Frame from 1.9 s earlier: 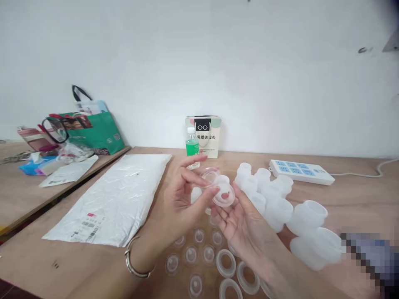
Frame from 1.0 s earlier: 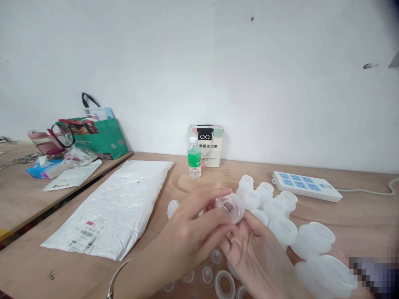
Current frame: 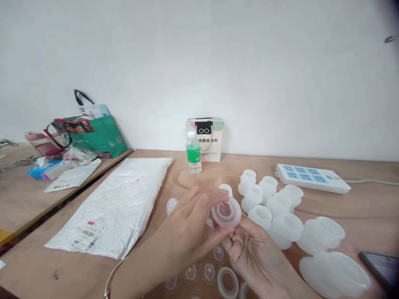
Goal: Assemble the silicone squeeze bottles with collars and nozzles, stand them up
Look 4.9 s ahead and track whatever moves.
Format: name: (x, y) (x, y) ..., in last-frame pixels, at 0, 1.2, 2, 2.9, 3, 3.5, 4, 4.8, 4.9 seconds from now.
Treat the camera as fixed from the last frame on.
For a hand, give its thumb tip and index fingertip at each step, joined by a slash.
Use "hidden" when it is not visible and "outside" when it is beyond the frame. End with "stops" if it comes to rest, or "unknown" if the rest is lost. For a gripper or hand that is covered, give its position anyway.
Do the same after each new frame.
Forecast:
translucent screw collar: (226, 213) (239, 223) (245, 235) (244, 239) (241, 236) (177, 215) (212, 206) (233, 229) (235, 229)
clear pointed nozzle: (225, 210) (237, 221) (243, 230) (241, 234) (239, 232) (229, 210) (243, 205) (241, 226) (243, 225)
left hand: (227, 226)/(232, 199) (249, 246)/(251, 199) (252, 245)/(257, 223) (247, 250)/(257, 239) (243, 244)/(246, 233) (194, 225)/(176, 196) (210, 219)/(218, 194) (246, 251)/(267, 215) (245, 248)/(268, 214)
right hand: (227, 212)/(230, 199) (245, 227)/(246, 210) (254, 231)/(236, 217) (245, 232)/(237, 223) (245, 229)/(237, 222) (234, 215)/(231, 209) (254, 209)/(252, 197) (250, 221)/(249, 227) (251, 220)/(253, 220)

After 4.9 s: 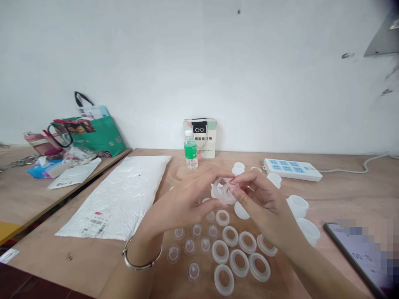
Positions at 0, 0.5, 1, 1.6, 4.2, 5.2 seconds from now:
translucent screw collar: (221, 191) (238, 195) (238, 198) (234, 210) (235, 196) (228, 197)
clear pointed nozzle: (226, 190) (238, 193) (236, 198) (230, 208) (231, 194) (225, 195)
left hand: (227, 203)/(241, 179) (228, 207)/(243, 168) (230, 192)/(226, 197) (221, 197)/(213, 205) (229, 187)/(230, 193) (222, 181)/(220, 189)
right hand: (231, 186)/(233, 186) (236, 187)/(227, 180) (235, 197)/(226, 181) (229, 198)/(218, 197) (222, 204)/(221, 186) (216, 205)/(218, 190)

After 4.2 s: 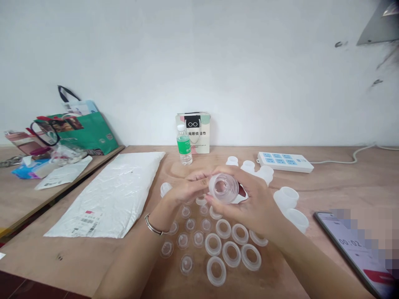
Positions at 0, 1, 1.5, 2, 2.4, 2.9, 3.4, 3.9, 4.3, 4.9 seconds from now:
translucent screw collar: (223, 189) (217, 190) (202, 219) (240, 180) (233, 164) (231, 167) (232, 167) (225, 167) (247, 160) (209, 183)
clear pointed nozzle: (220, 187) (214, 188) (197, 213) (239, 162) (241, 155) (239, 156) (240, 157) (230, 159) (253, 152) (205, 173)
white silicone squeeze bottle: hidden hidden (240, 198) (222, 180) (211, 192) (204, 200) (208, 197) (213, 182) (229, 188) (214, 213)
clear dome cap: hidden hidden (184, 189) (184, 189) (184, 189) (184, 189) (184, 189) (184, 189) (184, 189) (175, 154)
left hand: (217, 180)/(220, 187) (210, 174)/(211, 183) unknown
right hand: (211, 197)/(209, 179) (205, 199)/(207, 183) (193, 242)/(185, 211) (246, 182)/(238, 172) (240, 167)/(244, 157) (239, 170)/(248, 156) (235, 171)/(252, 155) (222, 168)/(216, 163) (252, 150)/(237, 160) (202, 184)/(205, 182)

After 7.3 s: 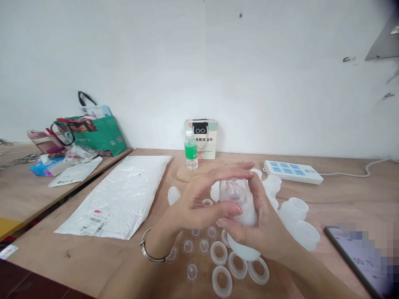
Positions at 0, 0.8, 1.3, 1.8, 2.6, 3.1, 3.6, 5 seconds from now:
translucent screw collar: (236, 202) (203, 156) (195, 171) (190, 173) (186, 173) stops
clear pointed nozzle: (235, 190) (198, 147) (194, 166) (189, 168) stops
white silicone squeeze bottle: (243, 233) (212, 179) (195, 180) (191, 183) stops
clear dome cap: (234, 191) (198, 147) (194, 165) (189, 167) stops
translucent screw collar: (221, 221) (221, 221) (221, 221) (221, 221) (221, 221) (223, 218) (234, 190) (218, 176)
clear pointed nozzle: (209, 218) (209, 218) (209, 218) (209, 218) (209, 218) hidden hidden (222, 180)
left hand: (244, 213)/(255, 177) (213, 166)/(199, 134) (200, 180)/(198, 162) (197, 180)/(191, 154) (206, 209)/(209, 215) (210, 212)/(212, 213) unknown
right hand: (216, 218)/(230, 175) (223, 190)/(252, 161) (240, 179)/(251, 162) (242, 177)/(248, 162) (216, 222)/(215, 212) (230, 222)/(222, 213) (237, 183)/(224, 177) (232, 179)/(226, 173)

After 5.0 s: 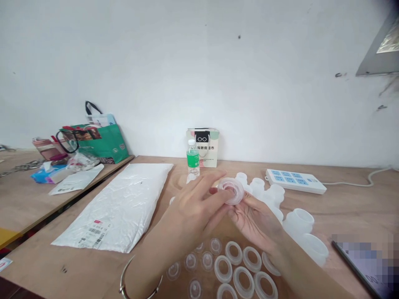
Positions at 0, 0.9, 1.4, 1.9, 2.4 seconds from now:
clear pointed nozzle: (229, 192) (237, 209) hidden (237, 210) (231, 194)
left hand: (226, 205)/(234, 195) (238, 220)/(249, 193) (238, 216)/(244, 192) (233, 220)/(244, 200) (221, 208)/(233, 185)
right hand: (237, 189)/(231, 183) (230, 200)/(230, 200) (239, 200)/(237, 204) (232, 202)/(231, 204) (232, 190)/(229, 194)

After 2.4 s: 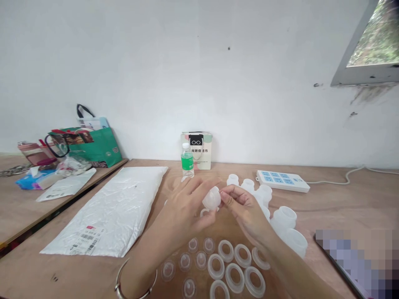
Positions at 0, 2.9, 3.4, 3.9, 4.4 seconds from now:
translucent screw collar: (211, 200) (203, 185) (209, 185) stops
clear pointed nozzle: (216, 194) (202, 182) (205, 177) (202, 177) (202, 176)
white silicone squeeze bottle: hidden hidden (227, 208) (223, 205) (221, 214)
left hand: (212, 208)/(223, 187) (212, 197)/(205, 170) (216, 192)/(218, 175) (220, 191)/(208, 185) (209, 184)/(217, 177)

